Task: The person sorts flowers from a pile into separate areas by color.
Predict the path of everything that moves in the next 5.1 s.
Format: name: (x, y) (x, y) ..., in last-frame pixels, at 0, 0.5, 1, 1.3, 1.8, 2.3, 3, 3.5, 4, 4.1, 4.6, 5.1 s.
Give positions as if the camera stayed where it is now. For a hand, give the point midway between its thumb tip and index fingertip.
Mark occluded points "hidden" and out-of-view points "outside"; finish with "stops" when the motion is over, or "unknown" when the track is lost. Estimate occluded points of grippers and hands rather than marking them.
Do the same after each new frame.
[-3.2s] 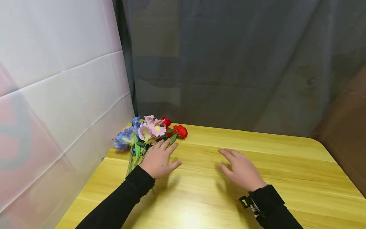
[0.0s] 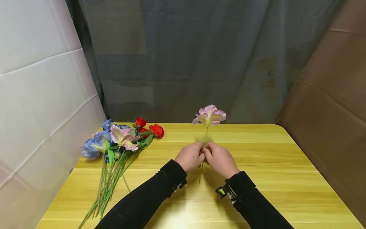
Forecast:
pink iris flower: (209, 118) (211, 119) (257, 121) (279, 128) (275, 135) stops
pink iris flower: (123, 137) (123, 137) (123, 137) (123, 137) (123, 137) (123, 137) (123, 137) (123, 137) (123, 138) (122, 137) (133, 121) (171, 126)
left hand: (208, 154) (212, 156) (204, 155) (200, 155) (197, 155) (196, 154) (171, 150) (145, 149) (120, 159) (120, 158) (140, 145) (177, 149)
right hand: (208, 150) (216, 153) (271, 149) (291, 153) (291, 157) (278, 144) (205, 144) (186, 151) (186, 151) (186, 152) (187, 150) (179, 161)

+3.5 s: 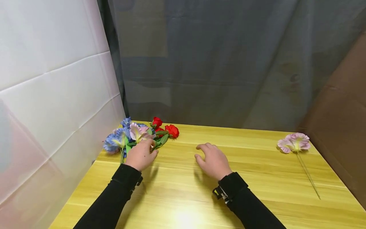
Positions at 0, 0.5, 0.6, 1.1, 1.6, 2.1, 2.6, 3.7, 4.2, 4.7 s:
pink iris flower: (140, 132) (141, 136) (140, 134) (151, 119) (187, 126) (193, 125) (241, 121) (277, 143) stops
left hand: (160, 147) (137, 155) (137, 154) (156, 143) (191, 150) (201, 148) (193, 152) (186, 151) (182, 149) (166, 147)
right hand: (200, 152) (200, 153) (200, 154) (200, 152) (192, 162) (200, 157) (256, 151) (307, 169) (273, 144) (216, 144)

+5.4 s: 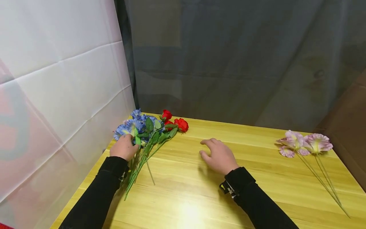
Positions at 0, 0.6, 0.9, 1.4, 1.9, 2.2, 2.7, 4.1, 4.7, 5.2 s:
blue iris flower: (126, 130) (121, 125) (123, 115) (167, 116) (199, 126) (202, 127) (225, 127) (256, 138) stops
left hand: (139, 142) (129, 144) (128, 131) (170, 133) (201, 143) (206, 145) (208, 148) (199, 146) (172, 141) (149, 146)
right hand: (205, 148) (202, 150) (202, 150) (200, 150) (199, 150) (205, 150) (228, 148) (245, 145) (213, 146) (209, 148)

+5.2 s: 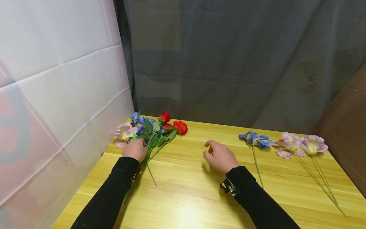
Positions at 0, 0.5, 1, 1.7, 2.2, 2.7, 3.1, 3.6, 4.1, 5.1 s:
small red rose: (165, 118) (162, 117) (165, 98) (197, 100) (206, 109) (214, 115) (219, 123) stops
blue iris flower: (152, 125) (152, 125) (152, 125) (152, 125) (152, 125) (152, 125) (152, 125) (152, 125) (152, 125) (141, 123)
left hand: (148, 148) (145, 149) (149, 136) (190, 139) (201, 146) (206, 147) (203, 150) (201, 150) (175, 144) (144, 144)
right hand: (209, 150) (203, 151) (203, 151) (195, 147) (200, 151) (217, 152) (225, 156) (217, 146) (197, 148) (187, 149)

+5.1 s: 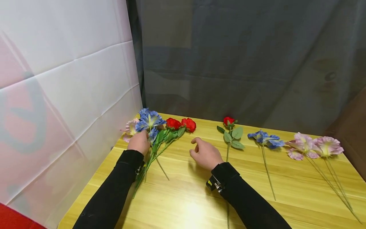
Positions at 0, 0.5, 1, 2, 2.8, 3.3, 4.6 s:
blue iris flower: (150, 120) (160, 115) (184, 117) (207, 121) (233, 120) (274, 123) (276, 138)
left hand: (152, 140) (162, 135) (186, 140) (205, 146) (203, 146) (201, 147) (200, 148)
right hand: (195, 147) (196, 147) (196, 145) (207, 145) (237, 144) (278, 148) (283, 151)

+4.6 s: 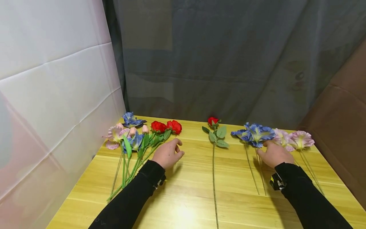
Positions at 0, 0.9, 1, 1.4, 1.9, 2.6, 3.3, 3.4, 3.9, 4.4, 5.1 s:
large red rose: (174, 127) (174, 127) (174, 127) (174, 127) (176, 130) (177, 113) (182, 111) (185, 112) (194, 112) (199, 112) (224, 115)
left hand: (187, 150) (171, 149) (168, 150) (156, 153) (153, 155) (162, 149) (179, 152) (182, 152) (194, 153) (202, 153) (191, 151)
right hand: (264, 147) (206, 145) (200, 146) (192, 149) (192, 151) (192, 150) (189, 148) (189, 146) (193, 145) (200, 143) (227, 141)

